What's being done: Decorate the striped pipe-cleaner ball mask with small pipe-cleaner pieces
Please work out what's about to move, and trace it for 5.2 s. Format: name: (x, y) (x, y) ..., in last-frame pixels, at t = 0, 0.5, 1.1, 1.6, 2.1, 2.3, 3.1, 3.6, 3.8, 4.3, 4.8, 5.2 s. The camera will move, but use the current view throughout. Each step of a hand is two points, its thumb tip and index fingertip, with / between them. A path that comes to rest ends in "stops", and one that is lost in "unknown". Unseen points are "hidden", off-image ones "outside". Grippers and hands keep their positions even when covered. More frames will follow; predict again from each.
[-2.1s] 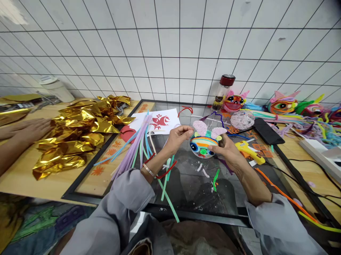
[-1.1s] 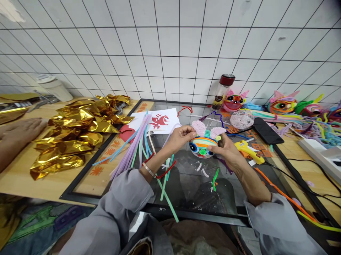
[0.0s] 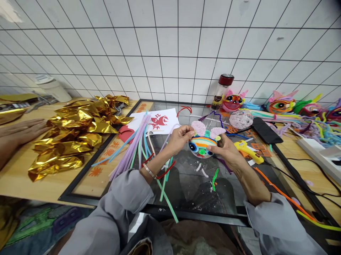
striped pipe-cleaner ball mask: (204, 145) (203, 145) (203, 145) (203, 145) (205, 146) (205, 146) (203, 146) (208, 148) stops
left hand: (198, 132)/(193, 134) (197, 133)/(192, 134) (196, 134)/(193, 135) (196, 135)/(193, 136) (197, 136)/(194, 137) (197, 136)/(194, 137) (199, 140)/(196, 140) (203, 142)/(199, 143) (204, 140)/(199, 143) (204, 141)/(199, 143) (203, 143)/(200, 145) (203, 145)/(200, 145)
right hand: (206, 148)/(210, 134) (206, 147)/(210, 134) (206, 148)/(210, 134) (206, 148)/(210, 134) (206, 149)/(211, 129) (206, 148)/(211, 128) (203, 144)/(211, 119) (207, 142)/(213, 118) (205, 141)/(213, 118) (206, 142)/(214, 118) (207, 144)/(207, 138) (208, 143)/(212, 146)

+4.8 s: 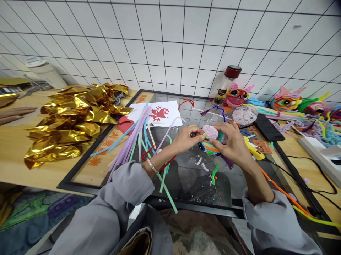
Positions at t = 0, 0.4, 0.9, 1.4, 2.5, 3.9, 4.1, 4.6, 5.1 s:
right hand: (210, 139)/(210, 132) (211, 138)/(215, 140) (211, 137)/(214, 140) (210, 138)/(214, 140) (210, 138)/(211, 138) (212, 137)/(210, 135) stops

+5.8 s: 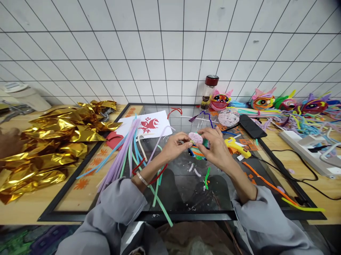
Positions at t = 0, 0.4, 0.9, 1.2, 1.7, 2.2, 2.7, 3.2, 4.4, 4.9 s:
striped pipe-cleaner ball mask: (198, 149) (197, 149) (198, 149) (198, 147) (197, 146) (199, 147) (200, 146) (194, 139) (191, 139) (193, 142)
left hand: (193, 144)/(190, 145) (193, 143)/(192, 144) (194, 144)/(192, 145) (195, 145)/(192, 144) (200, 159)/(196, 128) (201, 160)/(197, 133) (201, 158)/(198, 135) (197, 151)/(189, 130) (194, 149)/(186, 131) unknown
right hand: (197, 143)/(199, 143) (197, 143)/(201, 145) (198, 143)/(202, 145) (197, 142)/(200, 144) (198, 142)/(201, 144) (198, 141)/(200, 142) (199, 140)/(201, 140) (214, 130)/(218, 119) (205, 133)/(205, 132) (206, 134)/(206, 138)

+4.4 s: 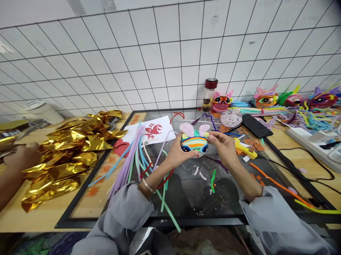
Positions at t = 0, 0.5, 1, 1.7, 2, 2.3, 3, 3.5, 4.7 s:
striped pipe-cleaner ball mask: (194, 142) (197, 145) (182, 135) (165, 123) (174, 127) (183, 133) (187, 132) (186, 130) (195, 133)
yellow hot glue gun: (243, 147) (243, 147) (243, 147) (243, 147) (243, 147) (243, 147) (243, 147) (232, 145) (253, 145)
right hand: (208, 136)/(207, 135) (208, 137)/(209, 140) (214, 132)/(213, 130) (209, 138)/(207, 138) (207, 145)/(203, 145) (204, 146)/(200, 149) (204, 149)/(196, 139) (242, 146)/(243, 144) (204, 141)/(200, 135)

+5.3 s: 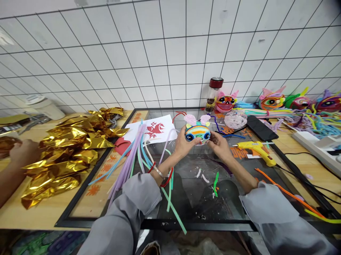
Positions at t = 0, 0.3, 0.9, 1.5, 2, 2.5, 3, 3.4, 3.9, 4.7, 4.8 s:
left hand: (200, 138)/(190, 125) (200, 140)/(191, 125) (201, 143)/(188, 125) (200, 140)/(190, 123) (198, 136)/(191, 127) (198, 136)/(191, 125) (197, 136)/(190, 124) (196, 136)/(190, 125) (196, 136)/(190, 125) (186, 128)/(190, 126) (184, 129)/(188, 126)
right hand: (206, 141)/(205, 133) (205, 143)/(205, 133) (206, 138)/(208, 124) (203, 132)/(204, 127) (202, 130)/(208, 131) (202, 130)/(204, 127) (206, 128)/(208, 129) (206, 139)/(207, 126) (200, 150)/(206, 124) (201, 140)/(204, 125) (201, 139)/(203, 125)

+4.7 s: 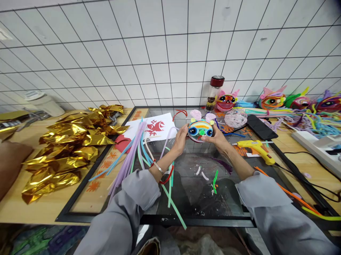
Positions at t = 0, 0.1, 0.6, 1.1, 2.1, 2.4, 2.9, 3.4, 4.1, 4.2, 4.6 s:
bent red pipe cleaner: (170, 175) (170, 175) (170, 175) (170, 175) (170, 175) (170, 175) (170, 175) (170, 175) (148, 168) (148, 168) (168, 176)
left hand: (186, 126)/(190, 124) (184, 127)/(188, 125) (186, 138)/(189, 140) (185, 137)/(188, 139) (189, 140)/(188, 127) (189, 140)/(188, 127) (185, 142)/(187, 126) (182, 132)/(185, 130) (179, 133)/(183, 131) (181, 134)/(185, 132) (159, 128)/(161, 129)
right hand: (201, 138)/(204, 123) (201, 137)/(204, 124) (201, 137)/(203, 126) (203, 137)/(204, 126) (204, 136)/(205, 122) (204, 135)/(206, 121) (210, 131)/(215, 119) (217, 144)/(216, 152) (158, 186)/(156, 180) (158, 182)/(160, 181) (179, 161)/(175, 163)

